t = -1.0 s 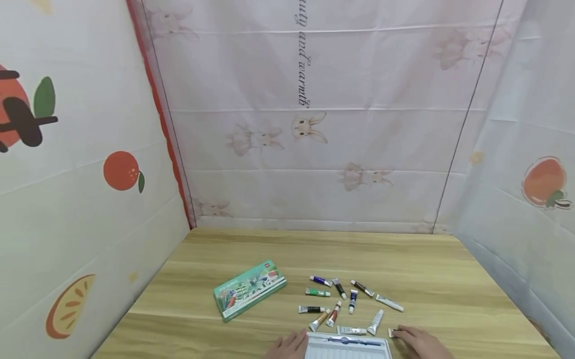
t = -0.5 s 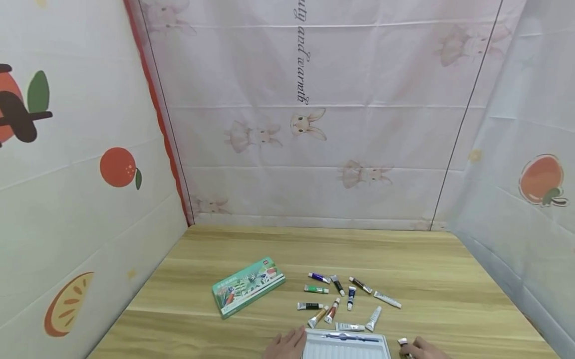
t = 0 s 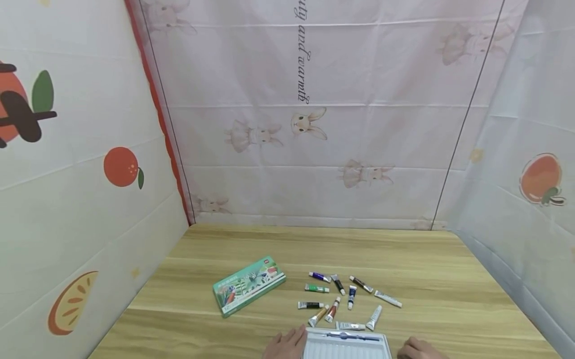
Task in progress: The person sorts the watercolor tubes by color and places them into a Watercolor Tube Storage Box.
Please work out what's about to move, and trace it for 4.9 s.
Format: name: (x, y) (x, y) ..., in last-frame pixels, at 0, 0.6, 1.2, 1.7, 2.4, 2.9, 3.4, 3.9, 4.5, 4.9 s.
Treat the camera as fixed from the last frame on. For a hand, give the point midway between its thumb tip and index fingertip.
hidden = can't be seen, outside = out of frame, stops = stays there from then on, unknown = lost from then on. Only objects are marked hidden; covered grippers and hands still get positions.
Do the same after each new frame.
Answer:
black paint tube: (405, 348) (403, 349) (391, 346) (378, 357) hidden hidden (380, 357) stops

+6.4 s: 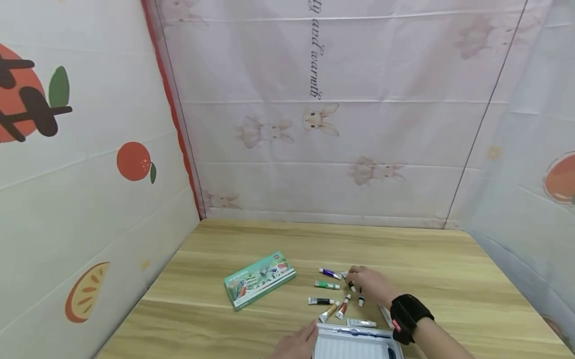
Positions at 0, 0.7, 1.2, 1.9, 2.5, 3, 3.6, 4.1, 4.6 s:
dark green paint tube: (349, 282) (350, 286) (357, 296) (364, 330) (373, 358) outside outside (384, 358) hidden
right hand: (351, 285) (344, 290) (352, 297) (359, 331) outside outside (370, 353) (326, 304) (319, 304)

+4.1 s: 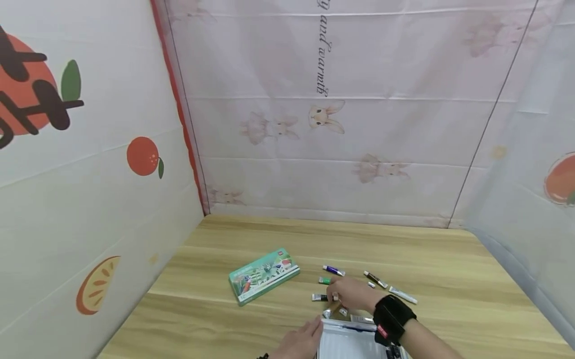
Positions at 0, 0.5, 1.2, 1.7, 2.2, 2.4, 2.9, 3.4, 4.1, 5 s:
dark paint tube: (323, 297) (330, 297) (329, 295) (341, 309) (360, 330) (362, 339) (376, 352) (379, 350) (384, 355) (382, 354)
right hand: (331, 301) (324, 300) (321, 298) (334, 312) (350, 335) (356, 343) (367, 354) (369, 353) outside (381, 309)

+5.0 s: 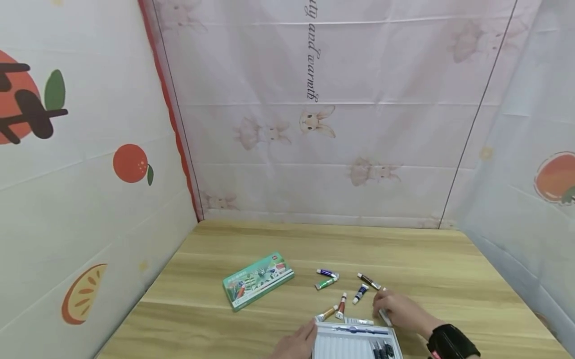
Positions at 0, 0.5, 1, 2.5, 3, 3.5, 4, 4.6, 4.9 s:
white paint tube: (385, 317) (383, 316) (381, 314) (372, 336) (369, 358) (371, 357) (373, 352) (374, 335) (375, 327)
right hand: (374, 309) (378, 315) (376, 314) (364, 341) (359, 356) (366, 356) (367, 348) (362, 328) (366, 326)

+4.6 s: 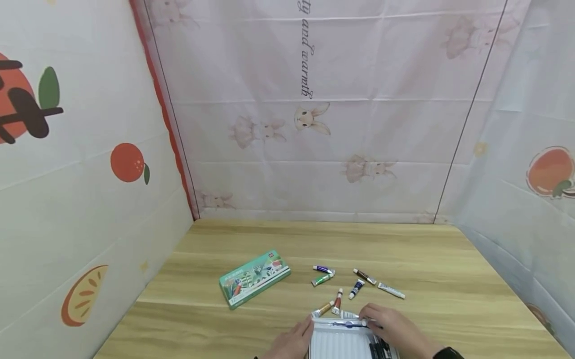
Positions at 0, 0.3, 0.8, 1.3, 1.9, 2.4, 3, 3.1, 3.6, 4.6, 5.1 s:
white paint tube: (370, 329) (370, 322) (377, 330) (366, 344) hidden hidden hidden hidden (369, 347) stops
white paint tube: (347, 314) (347, 314) (347, 314) (347, 314) (347, 314) (347, 314) (347, 314) (347, 314) (348, 313) (372, 312) (363, 313)
right hand: (358, 323) (362, 321) (359, 330) (363, 353) (360, 358) (365, 352) (359, 356) (359, 356) (353, 316) (368, 312) (358, 316)

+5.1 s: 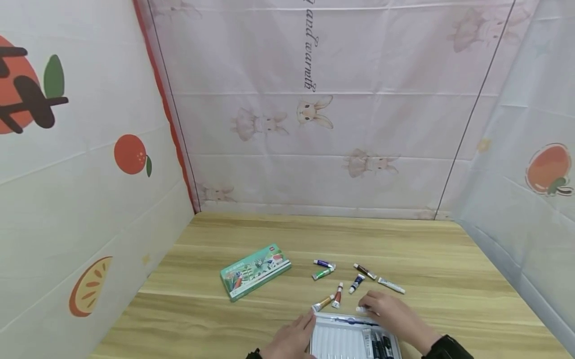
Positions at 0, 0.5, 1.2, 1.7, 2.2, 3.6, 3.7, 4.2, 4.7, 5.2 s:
white paint tube: (363, 309) (362, 322) (360, 348) (363, 348) hidden (360, 335) (360, 335) (360, 335) (360, 335) hidden
white paint tube: (392, 285) (392, 285) (392, 285) (392, 285) (392, 285) (386, 300) (386, 301) (383, 298) (373, 310) (358, 324)
white slotted paint tube tray: (354, 339) (354, 339) (354, 339) (353, 340) (353, 354) (354, 333) stops
left hand: (315, 338) (316, 339) (316, 338) (316, 338) (315, 353) (316, 331) stops
right hand: (358, 311) (348, 325) (355, 351) (356, 354) outside (380, 299) (380, 300) (378, 299) (359, 310) (341, 325)

